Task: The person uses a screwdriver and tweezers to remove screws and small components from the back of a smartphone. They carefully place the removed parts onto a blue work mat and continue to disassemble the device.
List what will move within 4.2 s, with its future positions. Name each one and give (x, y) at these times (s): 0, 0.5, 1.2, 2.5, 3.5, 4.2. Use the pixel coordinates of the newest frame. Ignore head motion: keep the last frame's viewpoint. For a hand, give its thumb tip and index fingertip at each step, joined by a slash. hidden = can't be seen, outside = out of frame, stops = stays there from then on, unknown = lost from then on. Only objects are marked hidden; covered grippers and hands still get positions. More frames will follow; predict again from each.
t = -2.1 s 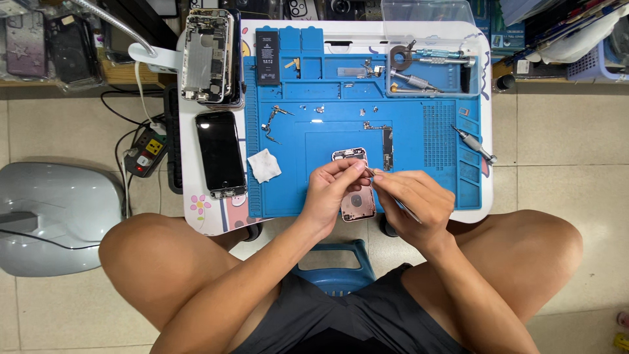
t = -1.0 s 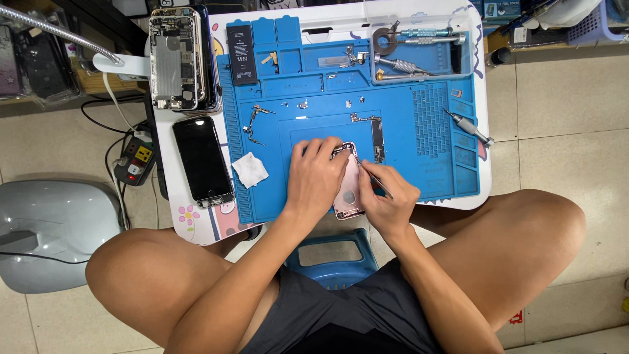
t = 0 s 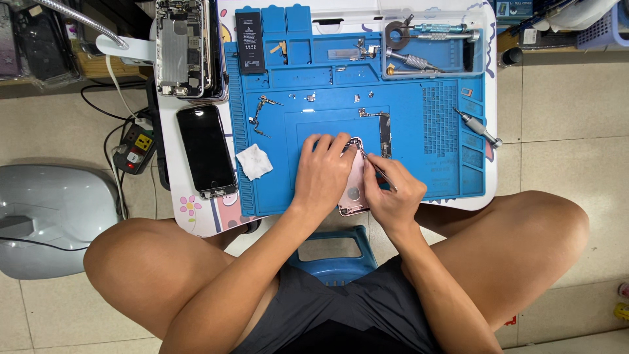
curved metal tweezers: (378, 171) (380, 172) (379, 169) (412, 167) (380, 172) (378, 171)
right hand: (368, 159)/(366, 158) (368, 160)/(368, 160) (370, 161)/(369, 157) (394, 157)/(394, 148) (374, 167)/(374, 164) (373, 168)/(373, 162)

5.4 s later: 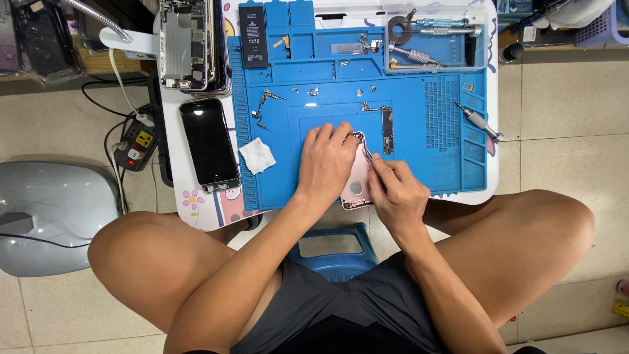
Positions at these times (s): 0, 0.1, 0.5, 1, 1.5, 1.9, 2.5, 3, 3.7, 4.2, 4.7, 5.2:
curved metal tweezers: (372, 161) (372, 161) (373, 161) (372, 162) (389, 164) (382, 164) (380, 164) (381, 164) (432, 143) (432, 148) (432, 148) hidden
silver precision screwdriver: (478, 120) (478, 120) (478, 120) (478, 120) (478, 120) (478, 120) (478, 120) (478, 120) (478, 120) (482, 124) (475, 124) (391, 121)
right hand: (376, 163)/(373, 160) (376, 164)/(373, 160) (376, 164)/(372, 159) (376, 165)/(372, 159) (382, 160)/(382, 152) (377, 161)/(377, 154) (376, 162)/(376, 155) (378, 162)/(377, 155) (429, 142)/(436, 136) (483, 135)/(490, 122) (497, 112)/(494, 118) (379, 117)/(392, 114)

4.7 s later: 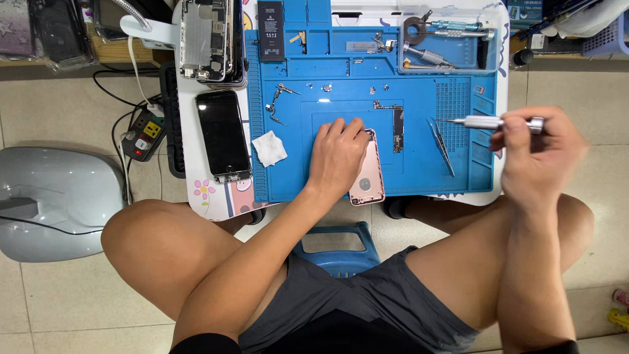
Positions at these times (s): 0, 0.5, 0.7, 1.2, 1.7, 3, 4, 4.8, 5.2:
silver precision screwdriver: (488, 122) (405, 116) (409, 122) (400, 129) (398, 129) (387, 130) stops
left hand: (357, 137)/(361, 142) (365, 139)/(364, 141) (365, 140)/(365, 141) (368, 138)/(377, 131) (367, 138)/(376, 132) (364, 143)/(369, 135) (364, 142)/(362, 143) stops
right hand: (511, 112)/(507, 118) (393, 113)/(406, 111) (406, 117)/(415, 118) (396, 124)/(403, 125) (392, 124)/(401, 125) (387, 123)/(383, 117) (385, 120)/(382, 115) (379, 124)/(378, 121) (380, 127)/(379, 124)

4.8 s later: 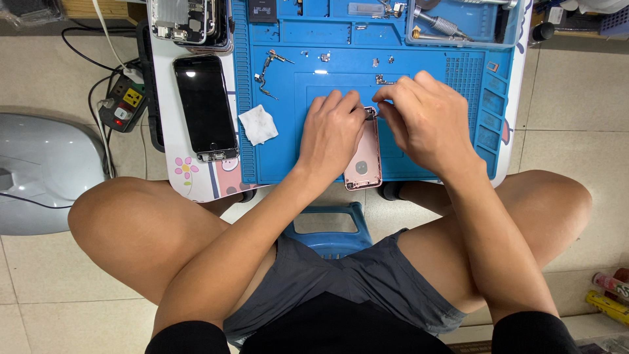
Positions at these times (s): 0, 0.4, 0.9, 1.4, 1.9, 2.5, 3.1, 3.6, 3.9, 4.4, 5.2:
curved metal tweezers: hidden hidden hidden (447, 129) (447, 129) (447, 129) (447, 129) (446, 121) (453, 116) (451, 134) (338, 149)
silver precision screwdriver: (386, 107) (387, 109) (419, 108) (522, 69) (524, 73) (508, 79) stops
left hand: (363, 121)/(361, 122) (365, 123)/(361, 122) (364, 122)/(363, 121) (347, 118)/(361, 117) (353, 115)/(361, 118) (362, 119)/(366, 117) (365, 116)/(365, 119) (354, 117)/(359, 118) (359, 119)/(363, 115) (307, 112)/(310, 109) (311, 118)/(312, 115)
right hand: (382, 101)/(382, 98) (384, 104)/(382, 101) (434, 92)/(423, 89) (541, 80)/(533, 67) (534, 86)/(543, 69) (506, 96)/(524, 74) (513, 89)/(537, 71) (443, 126)/(455, 129) (450, 124)/(457, 127) (438, 131)/(443, 108) (320, 145)/(319, 144)

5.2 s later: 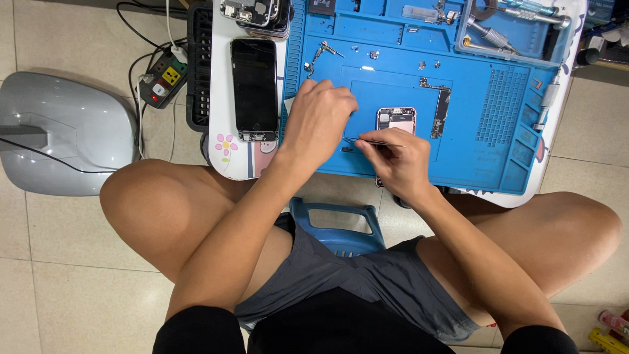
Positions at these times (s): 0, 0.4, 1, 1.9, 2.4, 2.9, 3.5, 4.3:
curved metal tweezers: (376, 144) (376, 143) (443, 122) (469, 117) (475, 112) (497, 153) (486, 170) (480, 169)
left hand: (350, 112)/(352, 110) (355, 109)/(350, 110) (368, 114)/(370, 110) (406, 116)/(413, 116) (407, 116)/(409, 118) (421, 125)/(423, 125) (428, 131)/(431, 133) (430, 134)/(432, 134)
right hand: (360, 138)/(359, 137) (359, 139)/(358, 137) (414, 114)/(412, 113) (438, 115)/(435, 114) (446, 114)/(442, 116) (465, 133)/(474, 131) (457, 149)/(456, 153) (453, 149)/(451, 156)

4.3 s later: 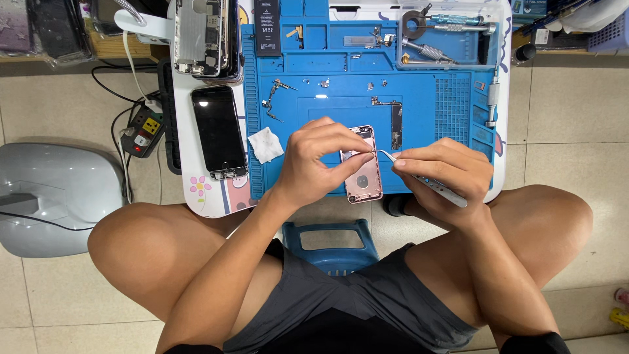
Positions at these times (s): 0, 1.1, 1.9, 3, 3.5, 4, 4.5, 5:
curved metal tweezers: (424, 178) (404, 153) (372, 179) (359, 176) (360, 176) (361, 175) (360, 173) (365, 172)
left hand: (372, 152)/(373, 153) (325, 142)/(328, 142) (346, 152)/(334, 157) (355, 168)/(340, 150) (350, 171)/(335, 154) (345, 169)/(333, 157) (345, 165)/(335, 156) (344, 155)/(338, 151)
right hand: (396, 163)/(393, 170) (379, 150)/(381, 145) (358, 178)/(354, 176) (350, 178)/(347, 175) stops

